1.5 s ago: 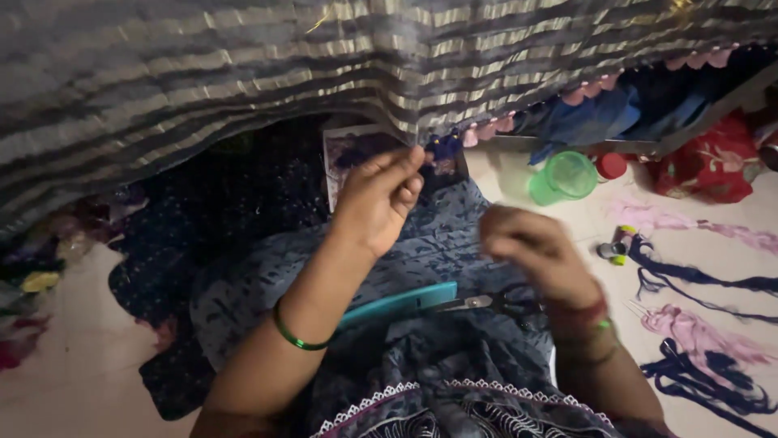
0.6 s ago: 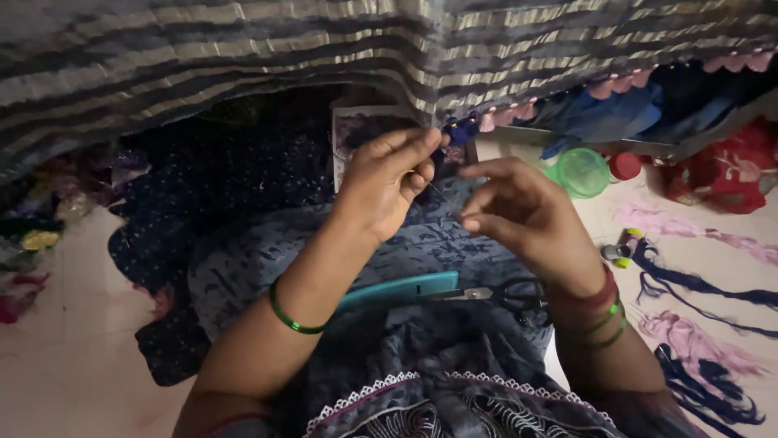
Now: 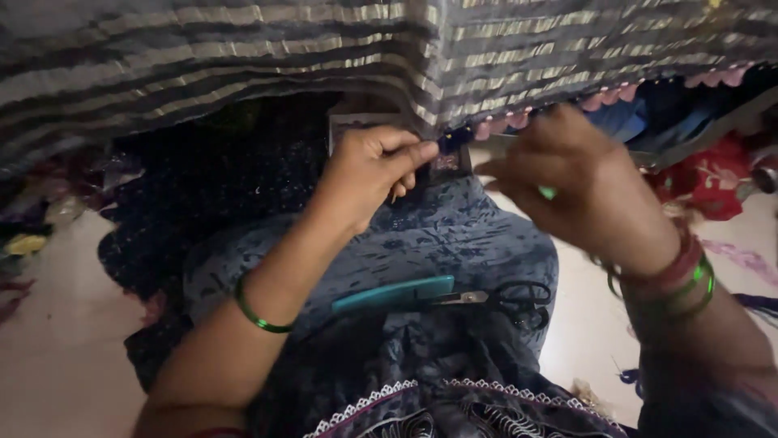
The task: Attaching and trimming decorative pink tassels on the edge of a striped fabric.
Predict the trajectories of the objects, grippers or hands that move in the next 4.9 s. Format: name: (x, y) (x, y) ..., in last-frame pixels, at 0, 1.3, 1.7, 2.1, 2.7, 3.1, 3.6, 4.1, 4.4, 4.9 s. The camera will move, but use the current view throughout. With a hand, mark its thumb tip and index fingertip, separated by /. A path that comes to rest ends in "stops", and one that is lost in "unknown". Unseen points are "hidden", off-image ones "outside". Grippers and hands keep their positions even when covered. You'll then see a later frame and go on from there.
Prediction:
thin gold thread: (395, 197) hidden hidden hidden hidden hidden (417, 142) (412, 133) hidden hidden
grey and gold striped fabric: (399, 51) (384, 38) (395, 29) (380, 32) (411, 23) (391, 34) (405, 39) (398, 39) stops
left hand: (433, 150)/(432, 156) (405, 143)/(406, 136) (396, 145)/(391, 138) (402, 144)/(406, 139) (402, 149)/(395, 140) (406, 141)/(403, 133) (399, 137)/(397, 135) (401, 138)/(395, 134) (420, 155)/(415, 150) (414, 145)/(412, 141)
right hand: (492, 183)/(485, 167) (451, 155)/(442, 142) (394, 127)/(382, 110) (412, 141)/(408, 133) (400, 123)/(387, 113) (422, 125)/(422, 119) (432, 135)/(431, 142) (427, 138)/(430, 138) (429, 140)/(436, 133) (432, 142)/(424, 123)

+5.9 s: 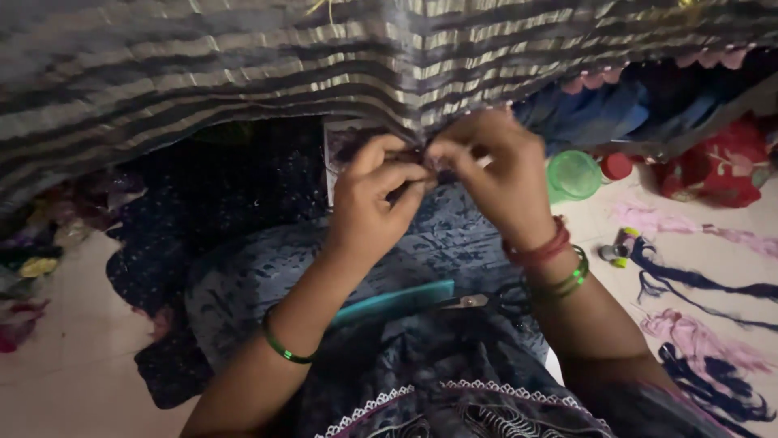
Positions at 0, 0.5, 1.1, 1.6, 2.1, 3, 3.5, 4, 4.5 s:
thin gold thread: (413, 153) (413, 153) (404, 143) (408, 141) (416, 143) (431, 147) (403, 164) (398, 143) (393, 123)
left hand: (422, 183)/(423, 170) (395, 158)/(401, 141) (383, 141)/(375, 146) (403, 147)/(398, 144) (404, 158)/(399, 150) (411, 145)/(399, 145) (401, 186)/(396, 183) (383, 125)/(378, 124) (387, 143)/(385, 142)
right hand: (435, 145)/(443, 134) (435, 157)/(437, 144) (451, 155)/(427, 143) (419, 136)/(422, 117) (424, 152)/(413, 132) (455, 153)/(457, 147) (414, 197)/(417, 192) (495, 330)/(484, 309) (542, 337)/(531, 304)

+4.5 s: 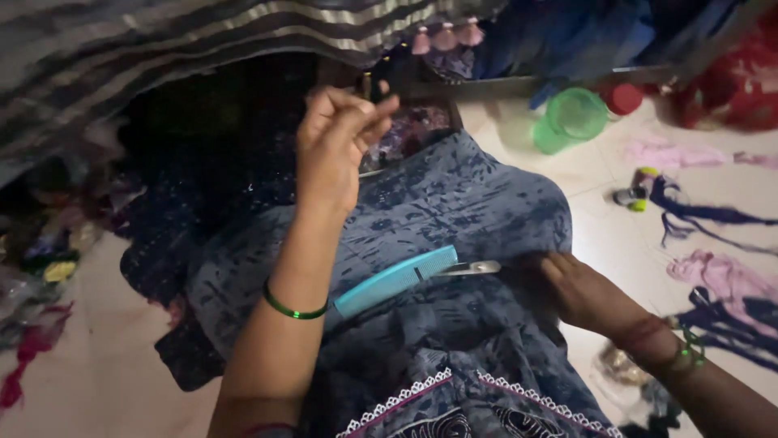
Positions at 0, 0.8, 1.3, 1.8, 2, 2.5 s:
black-handled scissors: (501, 266) (468, 172) (513, 130) (468, 103) (465, 103) (501, 143)
navy tassel thread bundle: (382, 91) hidden hidden (341, 151) (345, 144) (335, 136)
thin gold thread: (367, 85) (347, 99) hidden hidden hidden hidden
left hand: (364, 108)/(361, 107) (338, 111)/(331, 120) (353, 65)/(350, 80) (359, 106)/(357, 120) (366, 108)/(365, 120) (344, 111)/(357, 111)
right hand: (549, 295)/(535, 263) (512, 224)/(511, 217) (546, 183)/(549, 156) (504, 155)/(517, 112) (501, 151)/(499, 101) (533, 184)/(532, 156)

